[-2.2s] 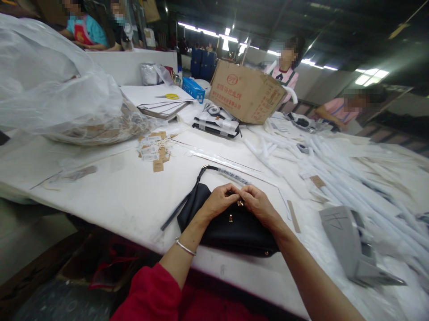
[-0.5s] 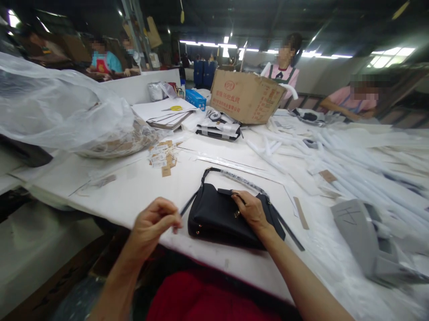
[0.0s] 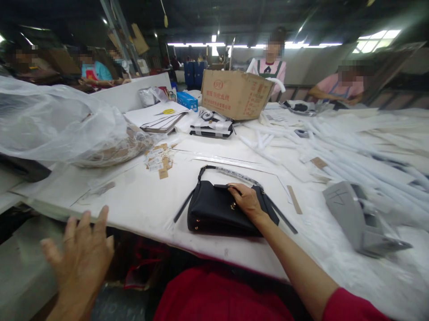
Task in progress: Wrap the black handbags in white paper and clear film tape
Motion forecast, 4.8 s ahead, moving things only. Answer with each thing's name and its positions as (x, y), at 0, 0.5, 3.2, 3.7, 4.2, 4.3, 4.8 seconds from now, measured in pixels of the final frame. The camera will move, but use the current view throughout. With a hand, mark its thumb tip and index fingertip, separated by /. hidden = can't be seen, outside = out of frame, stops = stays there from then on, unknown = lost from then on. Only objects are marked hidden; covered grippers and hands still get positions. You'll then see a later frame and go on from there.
black handbag: (225, 210) (224, 207) hidden hidden (231, 209) (210, 205) (224, 210)
white wrapping paper sheet: hidden hidden outside outside (367, 201) (283, 198) (231, 202)
left hand: (110, 234)/(105, 212) (235, 215)/(238, 210) unknown
right hand: (230, 188)/(227, 185) (232, 185)/(229, 184) outside outside (334, 257)/(330, 249) (249, 219)/(241, 215) (213, 220)/(210, 214)

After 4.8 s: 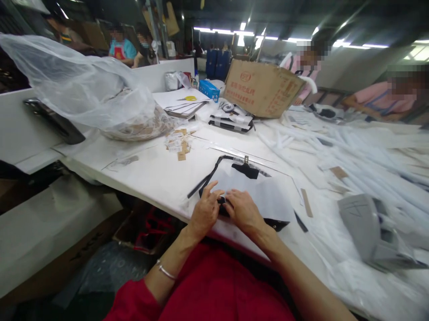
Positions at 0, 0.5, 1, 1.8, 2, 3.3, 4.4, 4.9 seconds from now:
left hand: (215, 201)/(223, 194) (215, 201)/(223, 200) (213, 200)/(220, 200) (235, 197)/(237, 187) (237, 200)/(235, 186) (235, 201)/(240, 200) (242, 201)/(243, 197) (239, 200)/(244, 190)
right hand: (227, 203)/(224, 198) (244, 210)/(240, 197) (243, 216)/(238, 191) (240, 207)/(241, 188) (246, 198)/(249, 188) (245, 201)/(240, 194) (247, 203)/(241, 201) (246, 186)/(242, 186)

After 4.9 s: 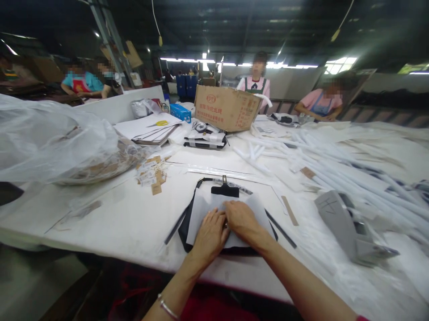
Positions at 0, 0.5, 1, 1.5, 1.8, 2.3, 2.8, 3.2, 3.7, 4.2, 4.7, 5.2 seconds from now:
black handbag: (226, 223) (228, 224) (227, 223) (228, 224) (227, 225) (226, 228) (226, 228) stops
white wrapping paper sheet: (226, 217) (228, 224) (227, 226) (228, 226) (228, 226) (227, 232) (227, 237) (228, 238) (229, 239) (230, 239) (230, 238) (228, 235)
left hand: (225, 230)/(228, 217) (225, 210)/(224, 210) (223, 209)/(222, 205) (222, 204)/(218, 207) (223, 204)/(218, 205) (205, 209)/(212, 197) (212, 212)/(221, 215) (222, 230)/(230, 230) (223, 233)/(227, 230) (222, 233)/(226, 232) (225, 242)/(233, 241) (224, 241)/(230, 240)
right hand: (229, 212)/(226, 212) (228, 212)/(227, 204) (227, 211)/(229, 207) (229, 202)/(235, 207) (232, 200)/(240, 186) (240, 212)/(233, 209) (235, 222)/(226, 222) (233, 233)/(226, 230) (234, 234)/(226, 232) (230, 237)/(225, 231) (231, 234)/(225, 231) (228, 231)/(229, 232)

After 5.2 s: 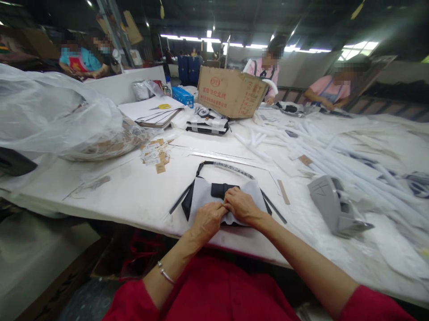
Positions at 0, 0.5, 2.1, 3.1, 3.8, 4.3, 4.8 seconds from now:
black handbag: (225, 202) (225, 201) (225, 185) (223, 184) (226, 185) stops
white wrapping paper sheet: (225, 207) (225, 203) (224, 182) (223, 182) (226, 183) stops
small white rectangular pad: hidden hidden hidden (297, 147) (217, 180) (226, 182) (227, 185)
left hand: (221, 211)/(227, 211) (214, 215)/(220, 202) (224, 191)/(234, 184) (214, 193)/(231, 186) (220, 195)/(226, 189) (222, 195)/(225, 194) (224, 194)/(230, 184)
right hand: (226, 203)/(226, 204) (228, 199)/(226, 203) (243, 199)/(237, 182) (300, 150)/(295, 150) (239, 187)/(229, 183) (242, 190)/(231, 186) (232, 203)/(230, 188)

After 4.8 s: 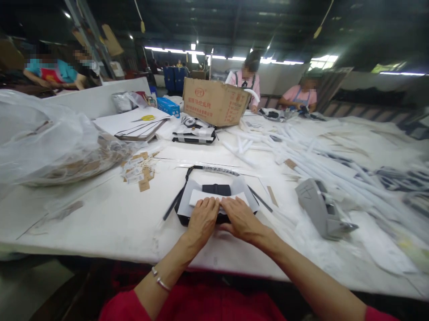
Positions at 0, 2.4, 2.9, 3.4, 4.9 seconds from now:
white foam tube: hidden (313, 160) (272, 211) (227, 215) hidden
right hand: (222, 220)/(219, 203) (313, 165)/(314, 163) (273, 205)/(271, 205) (206, 220)/(208, 218) (232, 216)/(222, 208)

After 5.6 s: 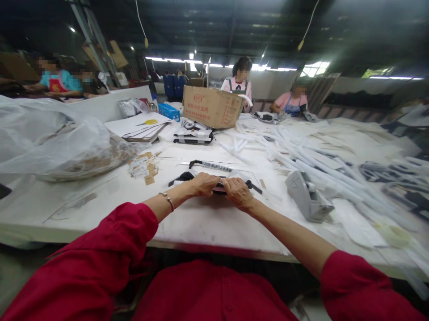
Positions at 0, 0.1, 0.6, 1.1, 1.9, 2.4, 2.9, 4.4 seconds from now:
black handbag: (214, 185) (215, 185) (210, 185) (204, 159) (195, 160) (193, 158) (192, 156) (226, 185)
white wrapping paper sheet: (214, 178) (215, 179) (208, 175) (197, 146) (184, 144) (181, 144) (180, 145) (222, 179)
small white rectangular pad: (217, 180) (217, 180) (212, 180) hidden hidden hidden hidden (227, 183)
white foam tube: (217, 191) (217, 191) (203, 192) (202, 157) (190, 154) (186, 153) (187, 153) (229, 197)
translucent white paper strip: hidden hidden hidden hidden (265, 192) (299, 168) hidden hidden
left hand: (210, 190)/(217, 184) (211, 193)/(217, 184) (211, 189)/(215, 181) (199, 169)/(189, 165) (192, 167)/(181, 165) (189, 166)/(179, 164) (188, 167)/(178, 164) (222, 194)/(232, 185)
right hand: (225, 189)/(222, 181) (225, 187)/(221, 182) (219, 186)/(217, 182) (287, 196)/(282, 193) (257, 177)/(256, 180) (284, 162)/(276, 165) unknown

